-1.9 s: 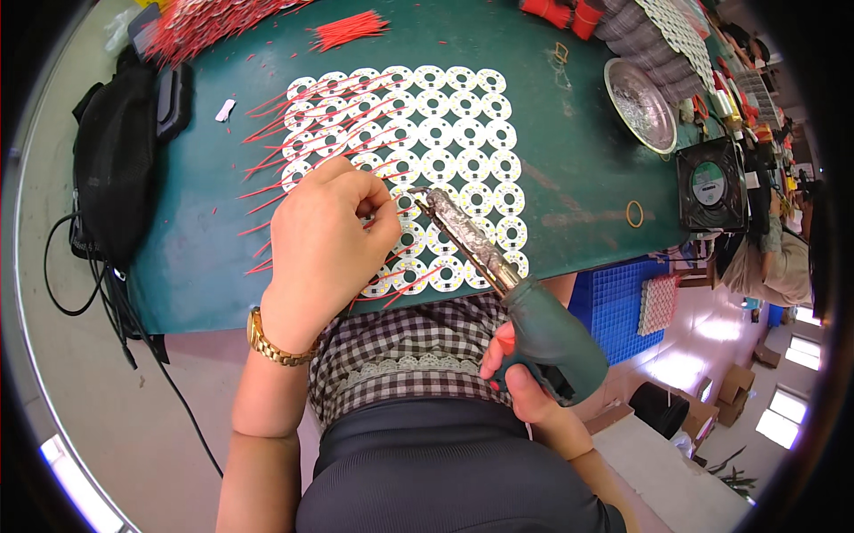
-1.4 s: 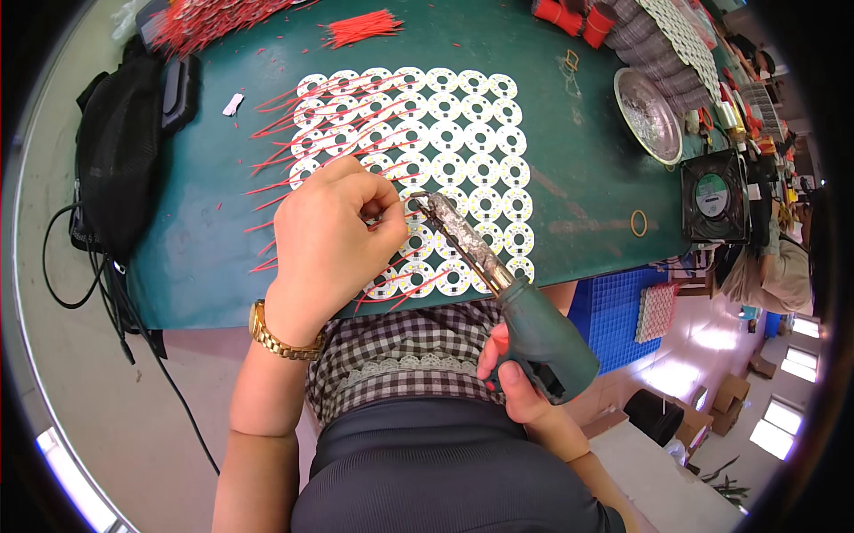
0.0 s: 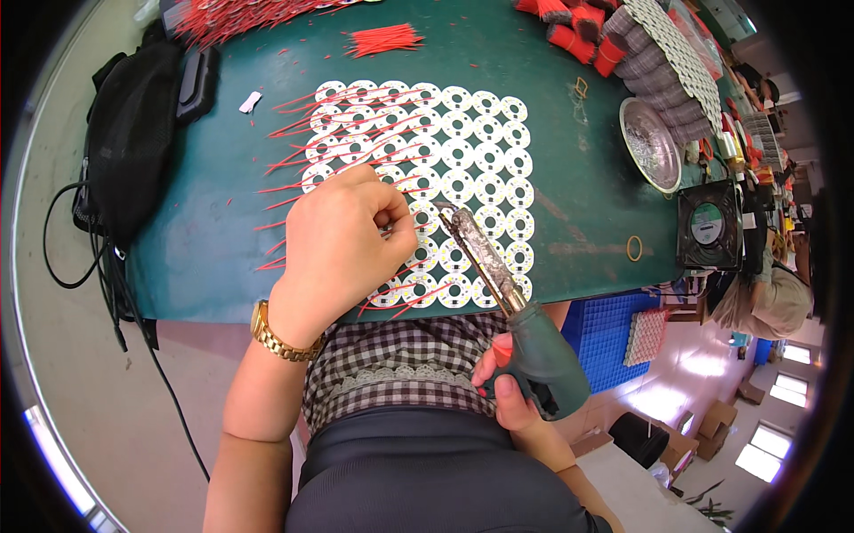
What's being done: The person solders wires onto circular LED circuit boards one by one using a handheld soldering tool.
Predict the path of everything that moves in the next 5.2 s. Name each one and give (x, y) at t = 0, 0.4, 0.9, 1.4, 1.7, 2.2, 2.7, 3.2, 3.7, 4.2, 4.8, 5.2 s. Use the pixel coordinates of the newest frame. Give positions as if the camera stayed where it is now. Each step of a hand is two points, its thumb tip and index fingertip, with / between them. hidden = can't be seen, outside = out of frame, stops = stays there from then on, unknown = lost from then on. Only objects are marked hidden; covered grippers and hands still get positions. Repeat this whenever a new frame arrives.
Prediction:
green soldering gun: (527, 324) (548, 322) (586, 305) (636, 225) (633, 193) (599, 180) (599, 176) (596, 167) (609, 204) (734, 247) (662, 190) (627, 177)
small bunch of red wires: hidden hidden (383, 40) (386, 12) (376, 23) (358, 6) outside (348, 7) (353, 2) (361, 9) (378, 16) outside
left hand: (396, 219)/(389, 221) (395, 223)/(391, 226) (379, 38)/(373, 30) (379, 23)/(370, 22) (367, 24)/(362, 26) (357, 12)/(357, 18) (337, 2)/(340, 12) (350, 9)/(349, 15) (359, 6)/(356, 13) (366, 13)/(367, 17) (375, 18)/(372, 20) outside
right hand: (491, 382)/(497, 335) (513, 380)/(512, 332) (555, 352)/(549, 312) (624, 271)/(597, 232) (615, 221)/(599, 192) (583, 220)/(565, 190) (583, 215)/(566, 190) (588, 203)/(567, 178) (571, 245)/(575, 197) (704, 319)/(740, 280) (639, 265)/(638, 220) (602, 227)/(585, 190)

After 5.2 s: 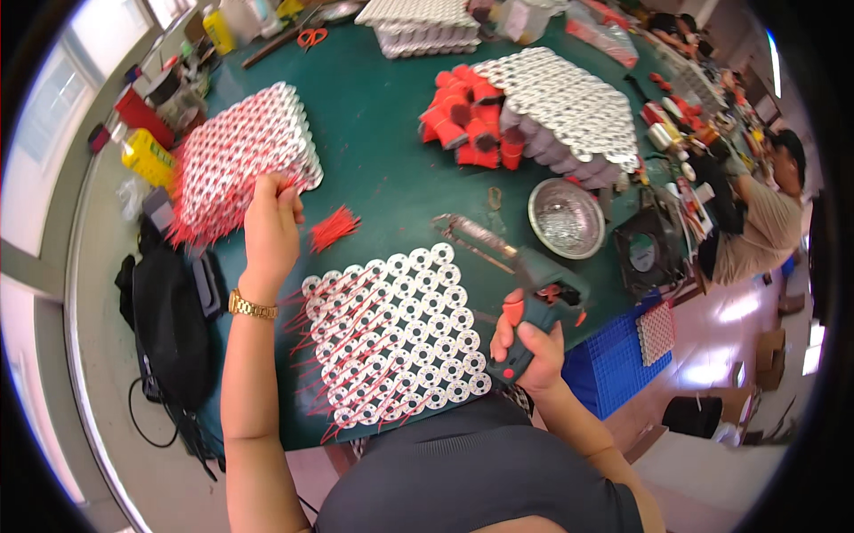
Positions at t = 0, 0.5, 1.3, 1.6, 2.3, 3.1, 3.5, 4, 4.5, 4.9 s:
green soldering gun: (534, 276) (503, 308) (505, 324) (504, 323) (521, 303) (503, 324) (502, 326) (502, 329) (522, 328) (506, 334)
small bunch of red wires: (288, 184) (373, 275) (383, 268) (383, 267) (386, 268) (392, 269) (392, 270) (392, 269) (385, 280) (396, 288)
left hand: (294, 190)/(296, 197) (375, 276)/(371, 277) (380, 274)/(375, 274) (380, 274)/(374, 274) (383, 278)/(378, 273) (391, 275)/(383, 281) (391, 275)/(383, 281) (388, 275)/(380, 280) (378, 287)/(371, 293) (389, 291)/(379, 298)
right hand: (519, 327)/(506, 298) (494, 359)/(488, 324) (488, 366)/(493, 371) (486, 362)/(492, 370) (500, 354)/(496, 318) (493, 372)/(485, 343) (488, 369)/(491, 373) (491, 380)/(486, 369) (501, 379)/(499, 345) (490, 385)/(483, 351)

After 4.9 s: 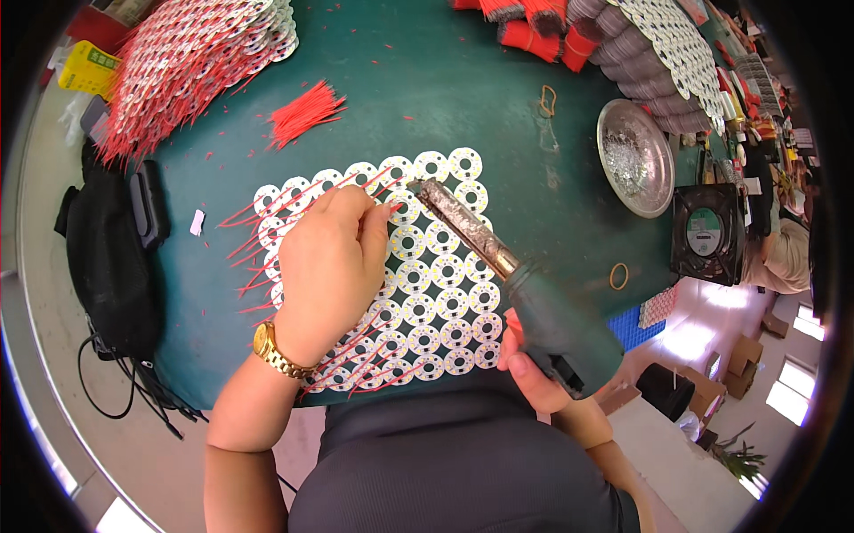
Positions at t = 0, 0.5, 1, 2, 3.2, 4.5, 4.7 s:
green soldering gun: (536, 296) (540, 282) (523, 287) (511, 289) (526, 300) (517, 305) (526, 293)
right hand: (502, 358)/(503, 315) (508, 350)/(515, 296) (501, 352)/(504, 314) (490, 354)/(495, 338) (505, 358)/(507, 322) (500, 356)/(503, 345) (508, 355)/(508, 343)

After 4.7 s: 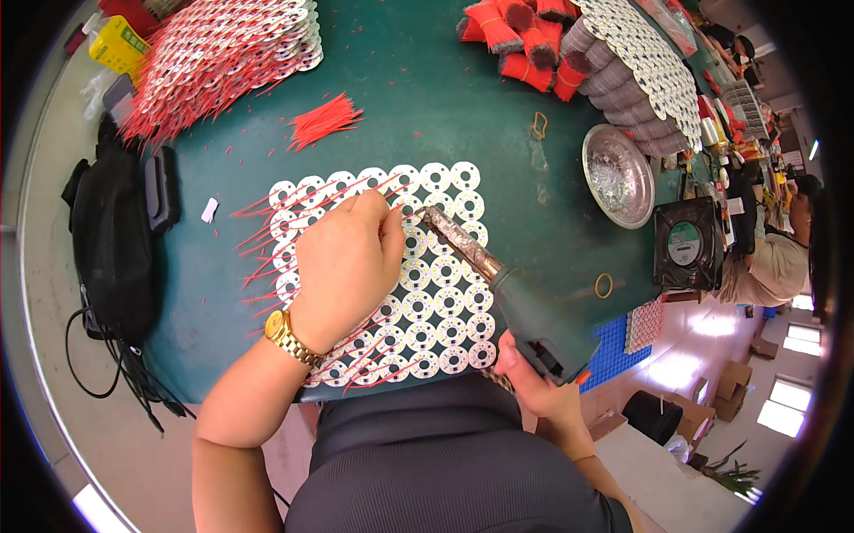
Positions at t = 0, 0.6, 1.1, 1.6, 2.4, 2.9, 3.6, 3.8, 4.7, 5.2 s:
green soldering gun: (518, 297) (546, 325) (542, 321) (520, 326) (540, 332) (546, 345) (527, 339) (525, 338) (518, 346) (553, 343)
left hand: (392, 215)/(378, 227) (360, 209)/(358, 220) (385, 244)/(374, 251) (385, 243)/(377, 252) (390, 242)/(380, 249) (363, 224)/(343, 239) (399, 248)/(384, 261) stops
right hand: (501, 355)/(501, 344) (515, 387)/(513, 336) (513, 387)/(505, 337) (495, 391)/(498, 344) (506, 388)/(508, 347) (527, 406)/(513, 343) (531, 414)/(497, 349) (526, 415)/(495, 351) (501, 406)/(493, 381) (530, 417)/(516, 355)

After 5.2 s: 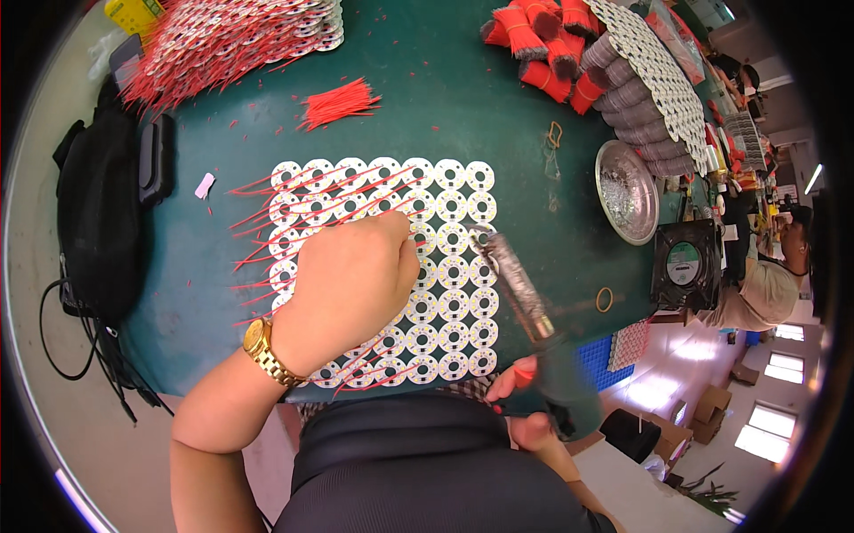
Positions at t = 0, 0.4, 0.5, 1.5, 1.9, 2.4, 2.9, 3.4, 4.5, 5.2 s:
green soldering gun: (554, 353) (551, 347) (552, 353) (513, 370) (510, 366) (522, 369) (519, 363) (521, 369) (531, 373) (525, 375)
left hand: (406, 243)/(390, 254) (382, 220)/(369, 232) (380, 237)/(365, 247) (390, 277)/(375, 285) (394, 274)/(378, 282) (392, 277)/(380, 282) (393, 276)/(379, 286) (397, 277)/(383, 284) (408, 289)/(402, 286) (400, 288)/(397, 285)
right hand: (529, 428)/(514, 364) (549, 426)/(515, 356) (549, 424)/(511, 356) (505, 421)/(488, 391) (499, 425)/(484, 396) (501, 432)/(487, 390) (510, 430)/(492, 389) (506, 418)/(491, 403) (515, 439)/(498, 382) (513, 434)/(502, 392)

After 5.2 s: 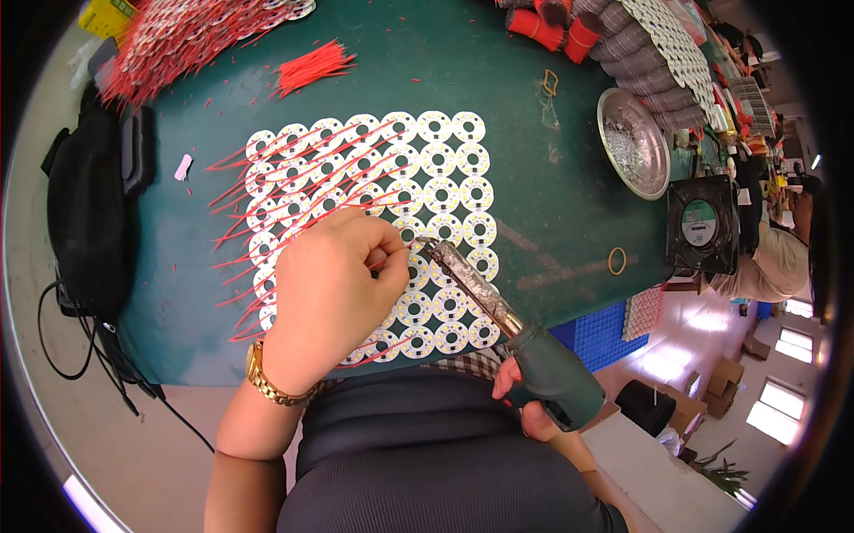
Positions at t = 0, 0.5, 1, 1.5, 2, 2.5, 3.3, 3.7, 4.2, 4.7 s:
green soldering gun: (532, 346) (530, 356) (529, 353) (553, 348) (548, 347) (549, 342) (545, 335) (548, 335) (551, 349) (528, 351)
small bunch of red wires: hidden hidden hidden hidden hidden (316, 67) (319, 61) (396, 195) (382, 263) (384, 263)
left hand: (388, 254)/(384, 251) (390, 256)/(388, 259) (393, 256)/(388, 255) (394, 253)/(389, 251) (313, 155)/(304, 151) (312, 76)/(300, 71) (310, 74)/(313, 71) (375, 213)/(371, 213) (375, 275)/(368, 280) (381, 276)/(372, 279)
right hand: (520, 413)/(509, 366) (500, 402)/(508, 370) (498, 414)/(501, 376) (519, 405)/(513, 365) (524, 408)/(515, 347) (537, 390)/(514, 352) (529, 389)/(512, 335) (529, 407)/(509, 337) (550, 418)/(526, 364) (530, 410)/(510, 383)

